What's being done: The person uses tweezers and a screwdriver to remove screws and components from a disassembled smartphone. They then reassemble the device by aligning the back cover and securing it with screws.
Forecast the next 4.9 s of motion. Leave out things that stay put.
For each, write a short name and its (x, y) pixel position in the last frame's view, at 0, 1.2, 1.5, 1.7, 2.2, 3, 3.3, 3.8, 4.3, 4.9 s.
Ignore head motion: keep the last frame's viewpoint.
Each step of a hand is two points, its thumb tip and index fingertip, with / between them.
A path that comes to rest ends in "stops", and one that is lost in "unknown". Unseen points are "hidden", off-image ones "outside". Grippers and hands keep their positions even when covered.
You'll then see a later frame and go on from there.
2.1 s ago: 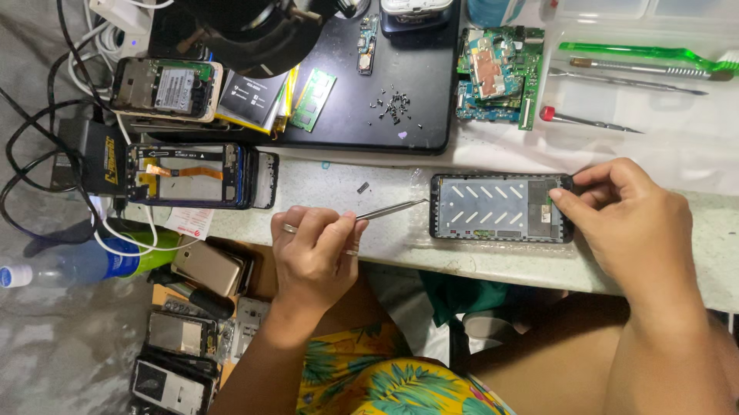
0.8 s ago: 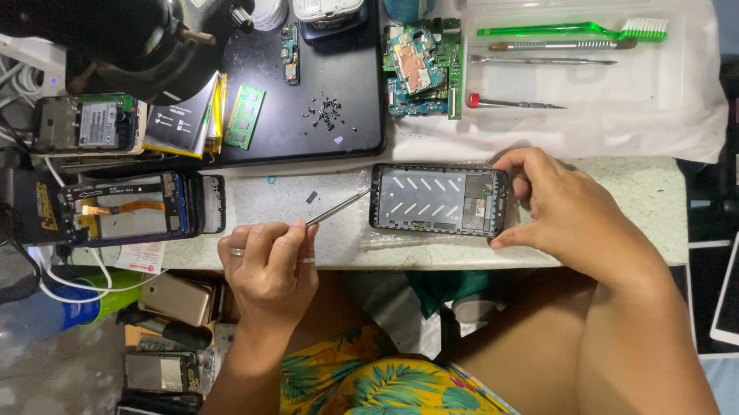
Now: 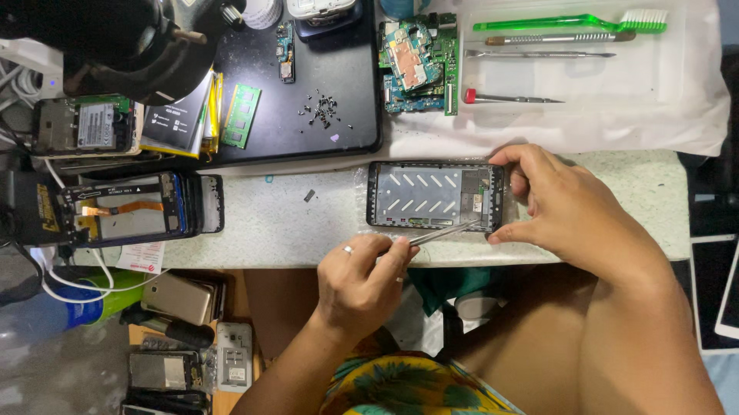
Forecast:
black opened smartphone with silver plate: (435, 196) (434, 197) (436, 193) (432, 193) (433, 194) (437, 193) (436, 192) (445, 202) (449, 206) (453, 206)
curved metal tweezers: (425, 237) (440, 234) (442, 235) (431, 233) (428, 237) (342, 250) (346, 249) (352, 258) (345, 254) (426, 277)
left hand: (412, 247)/(405, 240) (432, 241)/(422, 261) (431, 263)/(429, 264) (414, 247)/(423, 248) (424, 244)/(411, 256) (331, 260)/(323, 260) (332, 262)/(325, 261) (336, 271)/(326, 270) (330, 265)/(318, 265) (377, 237)/(379, 226)
right hand: (488, 240)/(499, 165) (488, 240)/(499, 164) (487, 239)/(499, 163) (488, 242)/(500, 165) (484, 240)/(499, 165) (493, 239)/(497, 156) (476, 236)/(475, 221) (480, 241)/(491, 232) (497, 249)/(500, 235) (502, 249)/(505, 230)

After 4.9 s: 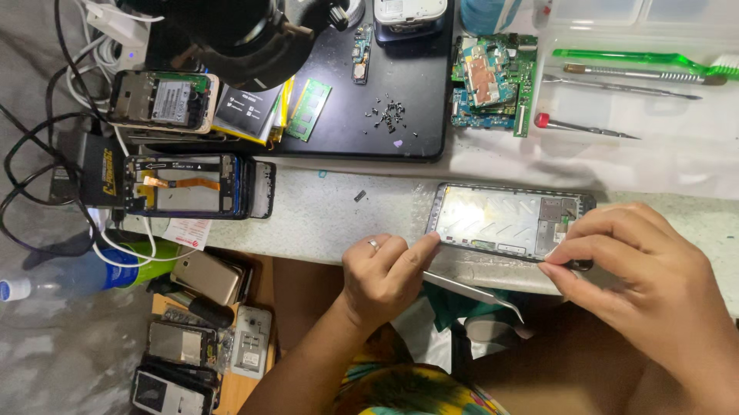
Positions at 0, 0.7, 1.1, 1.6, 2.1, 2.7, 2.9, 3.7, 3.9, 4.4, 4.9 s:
black opened smartphone with silver plate: (512, 224) (513, 218) (508, 226) (506, 227) (488, 215) (498, 213) (510, 208) (486, 211) (481, 218) stops
curved metal tweezers: (464, 289) (470, 295) (468, 309) (469, 307) (453, 168) (633, 124) stops
thin metal pry tool: (622, 88) (622, 88) (622, 88) (622, 88) (622, 88) (644, 82) (661, 82) (378, 219) (415, 253) (416, 242) (422, 239)
left hand: (429, 244)/(435, 234) (413, 249)/(433, 225) (425, 248)/(434, 235) (430, 247)/(434, 235) (448, 209)/(433, 184) (613, 77)/(624, 70) (627, 78)/(618, 83) (399, 226)/(394, 210) (409, 275)/(406, 271) (418, 262)/(419, 251) (415, 262)/(420, 255)
right hand: (555, 273)/(563, 255) (561, 259)/(571, 241) (560, 257)/(567, 240) (559, 256)/(566, 238) (530, 245)/(549, 242) (493, 247)/(533, 262) (489, 261)/(537, 263) (498, 198)/(498, 182) (483, 199)/(481, 180) (478, 199)/(481, 189) (480, 197)/(478, 183)

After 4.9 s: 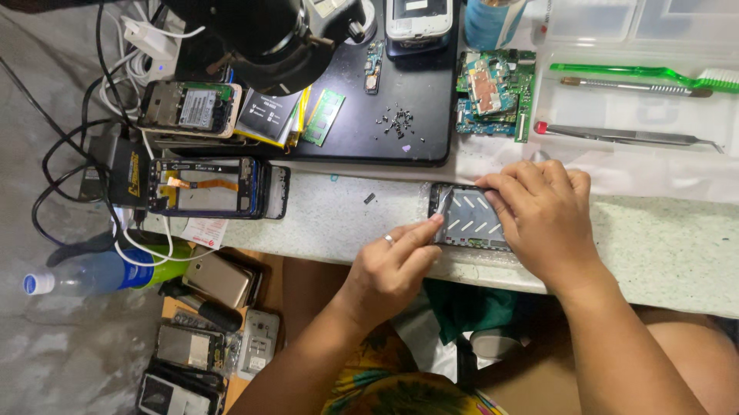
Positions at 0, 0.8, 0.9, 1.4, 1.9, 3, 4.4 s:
black opened smartphone with silver plate: (487, 218) (491, 230) (487, 231) (485, 231) (484, 230) (486, 226) (499, 239)
thin metal pry tool: (432, 234) (424, 256) (425, 250) (435, 238) (430, 230) (434, 226) hidden
left hand: (425, 257)/(431, 249) (423, 272)/(427, 259) (426, 272)/(426, 259) (437, 269)/(440, 252) (432, 253)/(428, 243) (436, 264)/(437, 245) (657, 90)/(660, 88)
right hand: (487, 196)/(485, 183) (505, 215)/(514, 193) (484, 254)/(512, 194) (480, 280)/(512, 197) (479, 279)/(512, 195) (478, 275)/(512, 196) (487, 281)/(517, 188)

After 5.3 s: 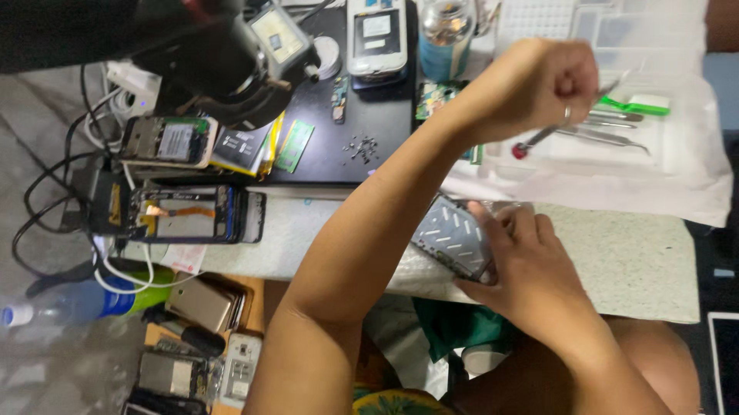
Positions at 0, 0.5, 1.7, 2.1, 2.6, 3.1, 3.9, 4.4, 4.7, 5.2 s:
red-capped precision screwdriver: (557, 124) (391, 222) (401, 204) (409, 200) (424, 206) (411, 195) (394, 200) (362, 219) (373, 247) (392, 242)
left hand: (587, 109)/(588, 98) (389, 238)/(411, 203) (410, 212)/(390, 178) (417, 207)/(401, 171) (419, 210)/(428, 184) (411, 209)/(400, 168) (410, 209)/(378, 179) (381, 224)/(327, 196) (386, 252)/(347, 236) (404, 249)/(375, 227)

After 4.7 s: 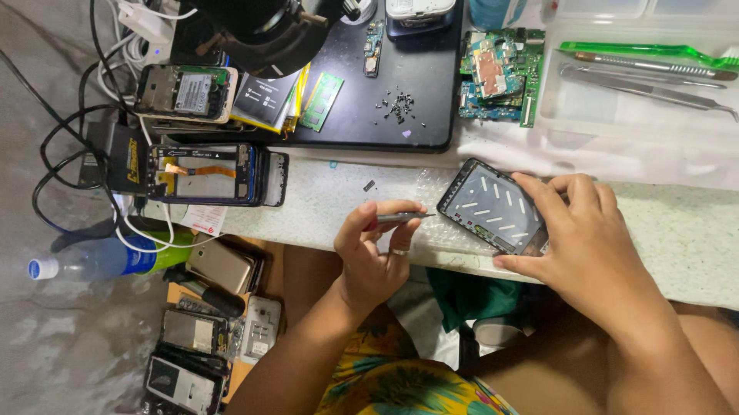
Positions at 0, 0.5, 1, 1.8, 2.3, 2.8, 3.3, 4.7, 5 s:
red-capped precision screwdriver: (396, 217) (420, 211) (402, 216) (408, 235) (474, 238) (485, 242) (508, 250) (542, 247) (532, 249)
left hand: (413, 223)/(373, 205) (432, 221)/(405, 196) (425, 216)/(374, 197) (422, 242)/(384, 229) (486, 246)/(458, 227) (492, 247)/(475, 235) (506, 253)/(504, 253) (524, 265)/(546, 250) (516, 256)/(542, 245)
right hand: (501, 263)/(521, 176) (505, 269)/(522, 179) (543, 273)/(525, 183) (535, 254)/(535, 162) (527, 254)/(534, 156) (528, 255)/(532, 160) (527, 255)/(532, 160) (530, 254)/(528, 166) (533, 254)/(528, 166)

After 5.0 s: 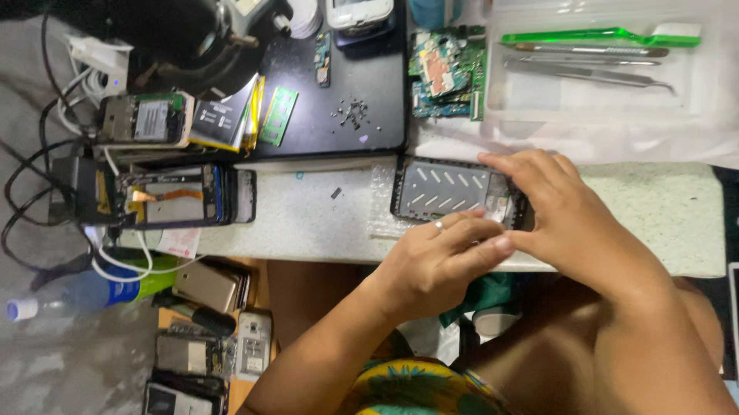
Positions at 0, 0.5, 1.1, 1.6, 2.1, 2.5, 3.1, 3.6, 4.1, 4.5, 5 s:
black opened smartphone with silver plate: (458, 194) (459, 192) (464, 193) (462, 192) (461, 192) (460, 191) (461, 194) (458, 197) (456, 211) stops
red-capped precision screwdriver: (491, 236) (486, 237) (478, 229) (475, 234) (479, 239) (449, 217) (420, 243) (419, 232) (411, 252) (404, 253) (403, 251)
left hand: (479, 245)/(497, 231) (482, 250)/(510, 233) (480, 242)/(498, 228) (477, 244)/(489, 231) (480, 242)/(490, 228) (470, 226)/(444, 204) (416, 236)/(427, 219) (408, 223)/(416, 218) (413, 241)/(414, 229) (401, 240)/(410, 226) (420, 239)/(408, 228)
right hand: (500, 241)/(484, 155) (505, 239)/(489, 160) (525, 229)/(505, 150) (525, 230)/(501, 151) (527, 229)/(503, 151) (522, 226)/(499, 149) (527, 230)/(507, 145) (533, 215)/(523, 139) (528, 217)/(517, 163) (533, 216)/(519, 186) (532, 213)/(522, 189)

